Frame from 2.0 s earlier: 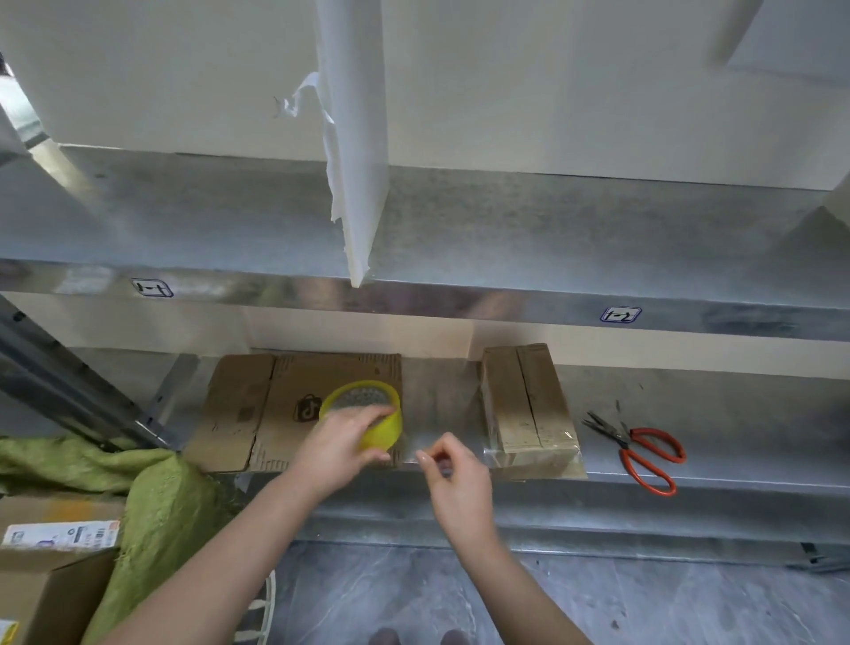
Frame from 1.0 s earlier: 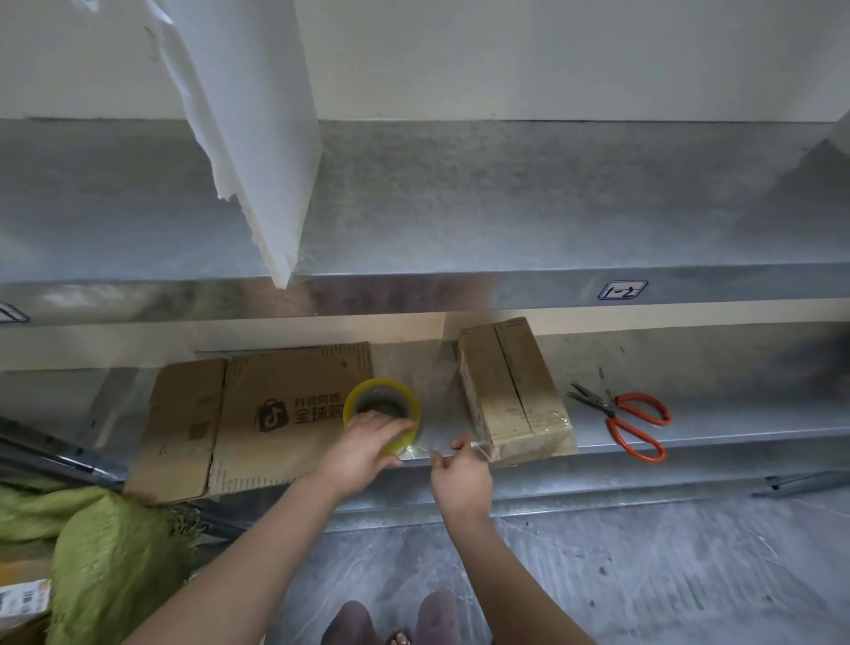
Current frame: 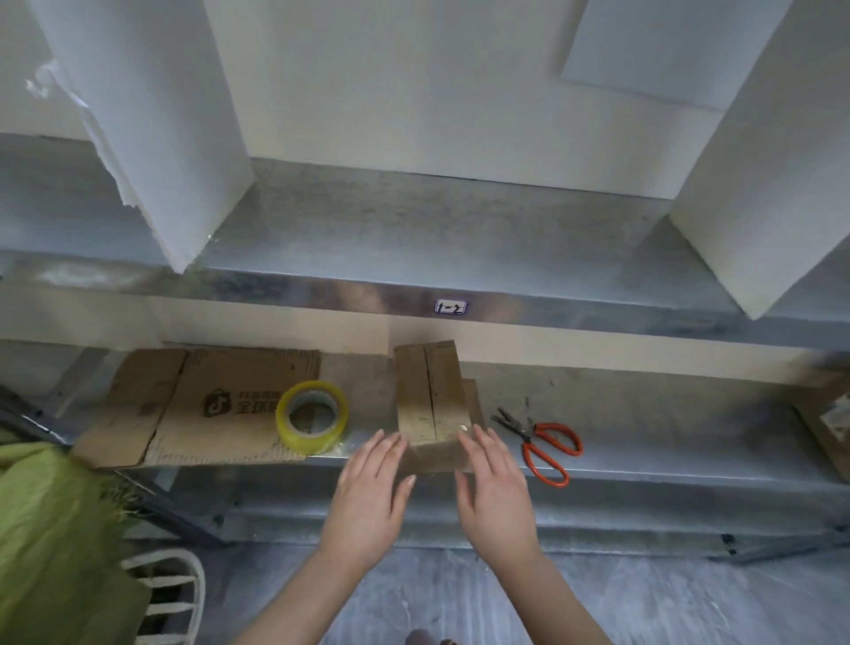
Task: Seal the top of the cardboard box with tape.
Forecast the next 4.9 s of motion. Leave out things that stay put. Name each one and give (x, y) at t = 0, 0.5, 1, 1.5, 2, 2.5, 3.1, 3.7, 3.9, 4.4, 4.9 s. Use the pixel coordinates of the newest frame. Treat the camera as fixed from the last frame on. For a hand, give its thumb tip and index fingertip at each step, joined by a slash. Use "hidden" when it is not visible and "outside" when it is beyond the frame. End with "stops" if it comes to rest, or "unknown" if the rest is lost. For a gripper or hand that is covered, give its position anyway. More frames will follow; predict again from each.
small brown cardboard box: (433, 404) (435, 404) (435, 406) (442, 404) (451, 406) (452, 408) (476, 408) (475, 415) (480, 413) (472, 402) (468, 407)
left hand: (414, 472)/(407, 434) (428, 455)/(411, 433) (412, 470)/(414, 415) (425, 448)/(432, 418) (462, 454)/(431, 397) (428, 425)/(424, 372) (459, 457)/(440, 428) (489, 452)/(461, 406) (483, 448)/(475, 411) (456, 432)/(444, 389) (341, 462)/(340, 423)
right hand: (460, 470)/(460, 433) (470, 460)/(469, 430) (496, 470)/(468, 424) (476, 446)/(477, 426) (481, 440)/(497, 411) (470, 444)/(511, 416) (520, 414)/(531, 389) (488, 445)/(510, 419) (502, 439)/(511, 405) (501, 435)/(507, 402) (378, 471)/(375, 439)

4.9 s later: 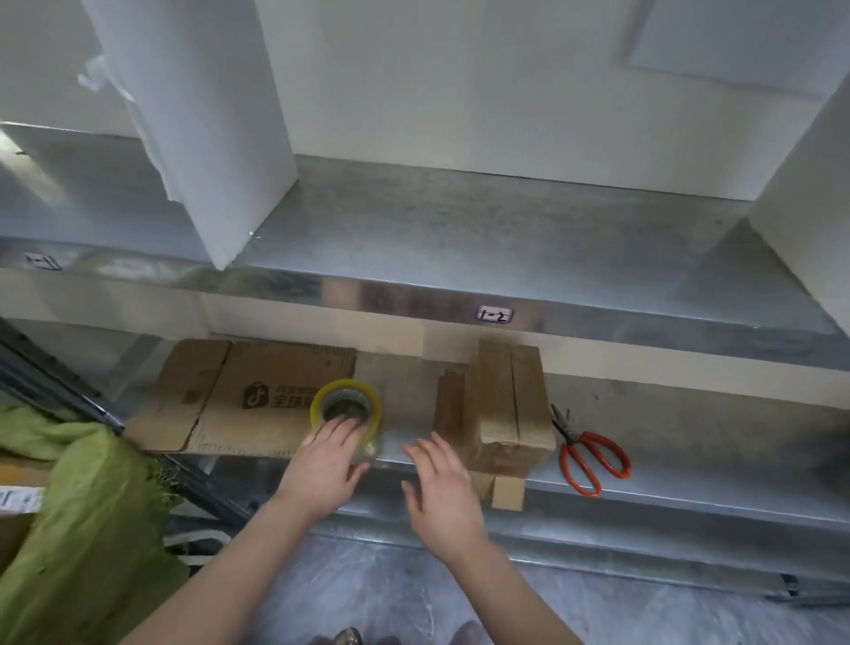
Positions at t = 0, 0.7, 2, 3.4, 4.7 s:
yellow roll of packing tape: (345, 411) (346, 413) (441, 455) (445, 443) (429, 432)
left hand: (370, 464)/(371, 424) (334, 469)/(341, 448) (459, 480)/(456, 431) (461, 444)/(480, 414) (445, 452)/(437, 415)
right hand: (407, 477)/(405, 443) (384, 449)/(384, 450) (564, 448)/(572, 456) (542, 443)/(553, 436) (555, 435)/(555, 409)

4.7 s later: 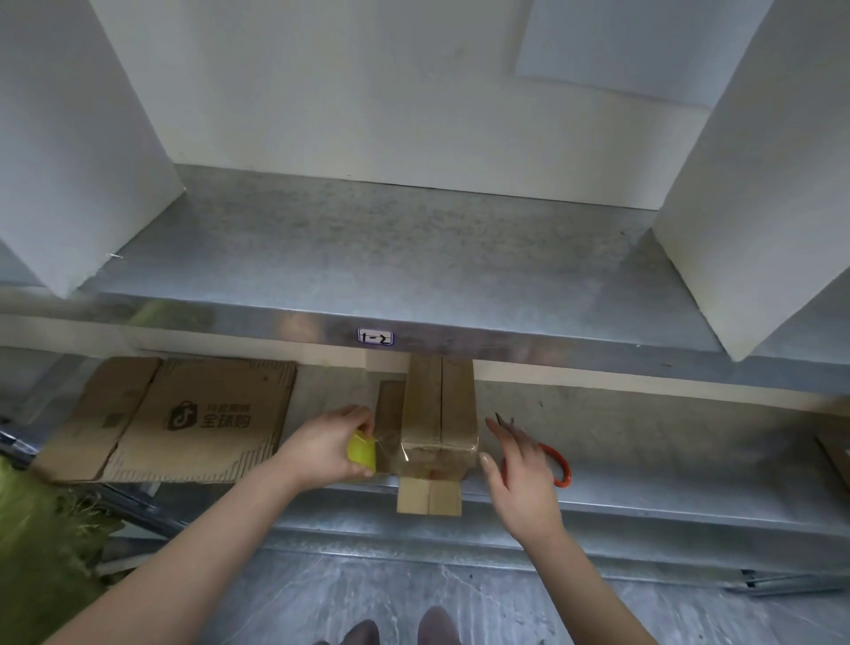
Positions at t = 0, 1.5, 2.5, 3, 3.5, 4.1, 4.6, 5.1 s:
yellow roll of packing tape: (359, 451) (352, 460) (352, 456) (360, 459) (353, 456) (333, 463) (319, 460) (325, 458)
orange-handled scissors: (543, 457) (393, 549) (387, 534) (388, 536) (469, 542) (427, 523) (424, 493) (367, 552)
left hand: (373, 472)/(366, 434) (375, 473)/(371, 430) (374, 468)/(370, 427) (374, 473)/(370, 434) (373, 470)/(366, 431) (368, 468)/(360, 424) (344, 473)/(340, 429) (349, 469)/(347, 426)
right hand: (486, 449)/(490, 421) (366, 546)/(395, 542) (383, 529)/(379, 535) (374, 520)/(384, 532) (453, 551)/(476, 527) (414, 531)/(432, 508) (418, 497)/(438, 487) (355, 532)/(365, 546)

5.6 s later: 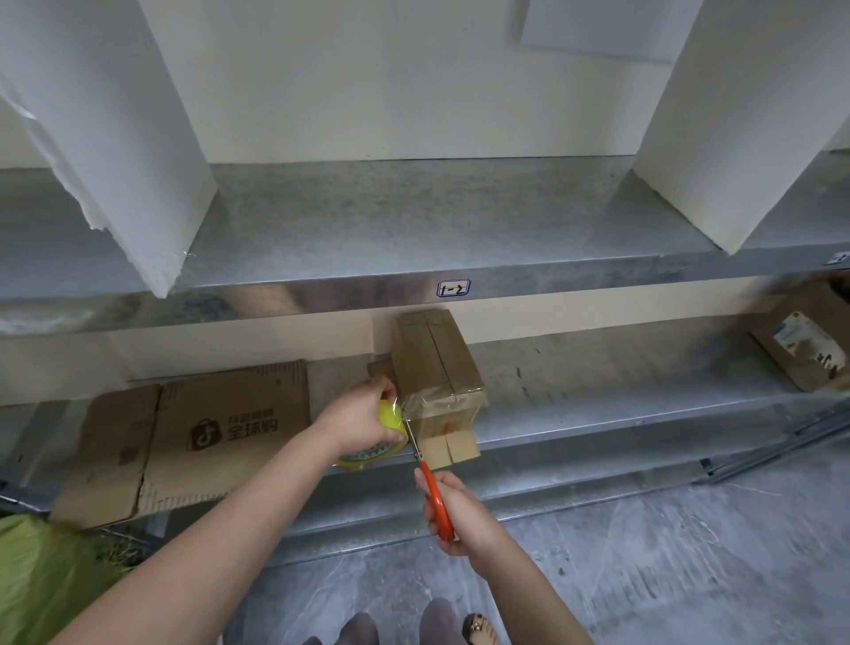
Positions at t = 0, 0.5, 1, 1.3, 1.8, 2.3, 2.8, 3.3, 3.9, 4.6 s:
yellow roll of packing tape: (379, 432) (380, 429) (381, 425) (390, 426) (387, 436) (391, 439) (371, 419) (357, 420) (371, 438) (336, 460)
orange-handled scissors: (429, 484) (431, 481) (451, 482) (527, 451) (530, 403) stops
left hand: (404, 436)/(392, 399) (403, 435)/(390, 399) (403, 430)/(388, 397) (410, 430)/(394, 397) (412, 435)/(388, 404) (414, 440)/(391, 409) (385, 438)/(375, 403) (374, 443)/(360, 408) (382, 449)/(377, 422) (352, 488)/(342, 440)
right hand: (416, 469)/(416, 489) (419, 473)/(426, 491) (434, 476)/(453, 484) (518, 465)/(529, 440) (530, 416)/(542, 394) (488, 425)/(480, 390) (458, 428)/(448, 396) (450, 423)/(445, 395) (374, 444)/(376, 422) (369, 438)/(371, 441)

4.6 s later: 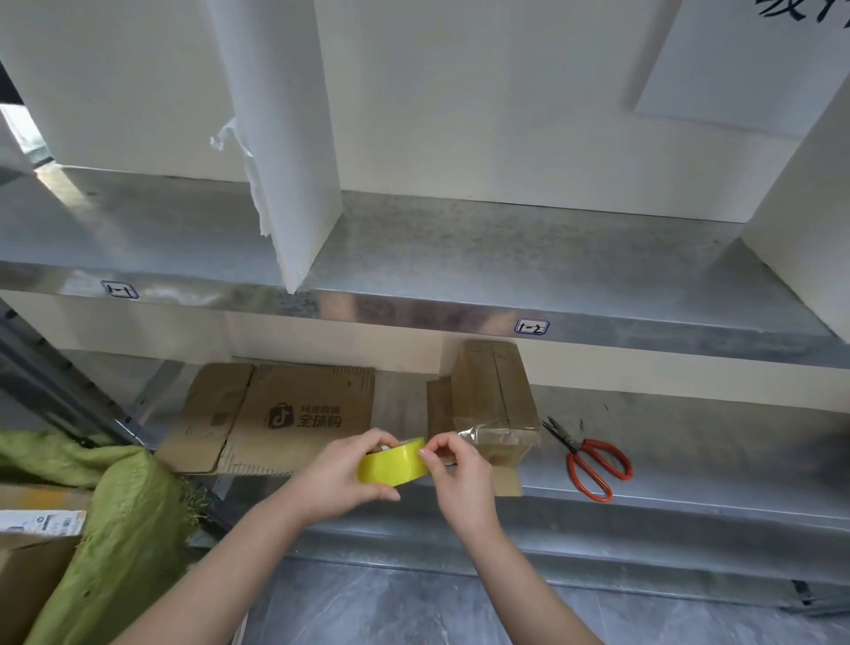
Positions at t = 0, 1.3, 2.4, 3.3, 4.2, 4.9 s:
yellow roll of packing tape: (392, 464) (371, 412) (390, 422) stops
left hand: (401, 495)/(399, 448) (392, 444)/(399, 409) (393, 451)/(416, 429) (470, 419)/(465, 410) (484, 432)/(475, 403) (471, 437)/(481, 407)
right hand: (424, 452)/(425, 456) (443, 460)/(444, 465) (447, 474)/(454, 475) (534, 475)/(551, 483) (526, 468)/(543, 473) (527, 464)/(542, 473)

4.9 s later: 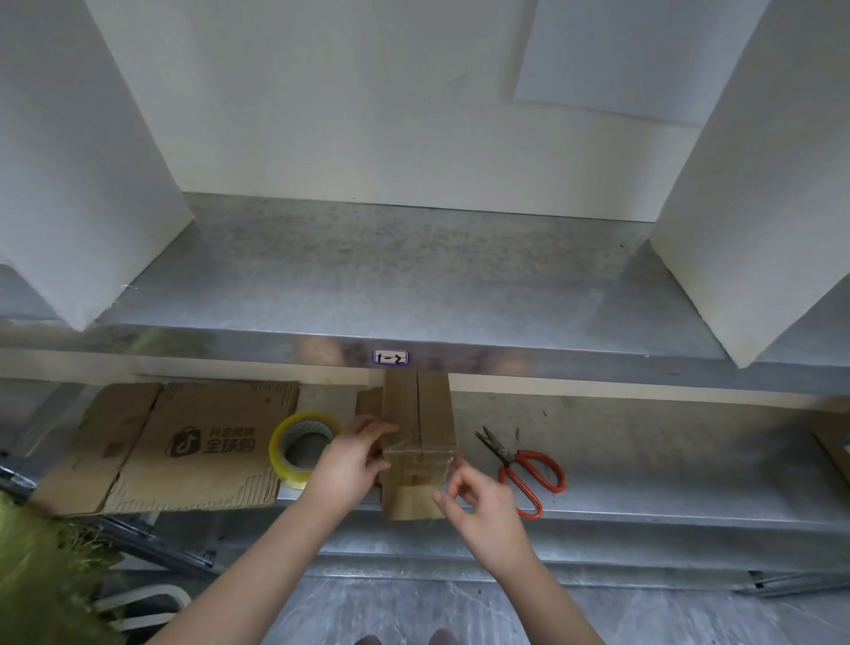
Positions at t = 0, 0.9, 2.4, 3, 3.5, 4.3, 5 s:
small brown cardboard box: (418, 438) (416, 437) (416, 437) (414, 439) (412, 436) (433, 445) (438, 446)
left hand: (384, 461)/(396, 426) (412, 443)/(415, 425) (404, 434)/(390, 435) (401, 456)/(408, 438) (388, 451)/(396, 433) (410, 448)/(402, 412) (418, 477)/(415, 435)
right hand: (434, 493)/(452, 501) (441, 467)/(455, 470) (440, 439)/(445, 443) (434, 456)/(430, 446) (440, 455)/(434, 434) (454, 460)/(467, 427) (453, 469)/(473, 429)

